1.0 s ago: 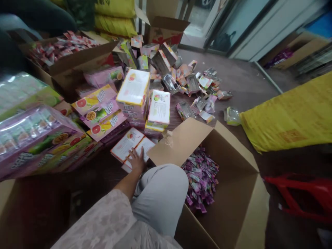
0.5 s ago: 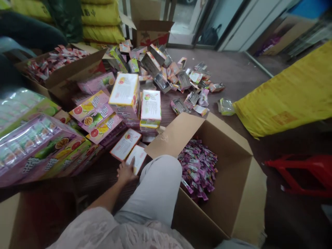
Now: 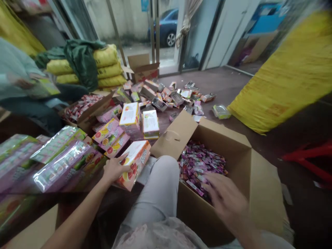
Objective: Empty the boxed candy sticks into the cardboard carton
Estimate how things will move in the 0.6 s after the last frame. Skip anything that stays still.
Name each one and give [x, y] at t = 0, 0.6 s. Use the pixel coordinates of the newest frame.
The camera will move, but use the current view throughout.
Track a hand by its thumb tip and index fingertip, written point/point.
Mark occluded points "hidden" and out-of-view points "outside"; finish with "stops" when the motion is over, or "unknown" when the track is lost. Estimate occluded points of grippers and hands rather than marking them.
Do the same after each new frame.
orange and white candy box: [134, 164] [172, 174]
left hand: [129, 167]/[126, 155] [165, 175]/[169, 152]
right hand: [207, 186]/[203, 179] [175, 181]/[175, 178]

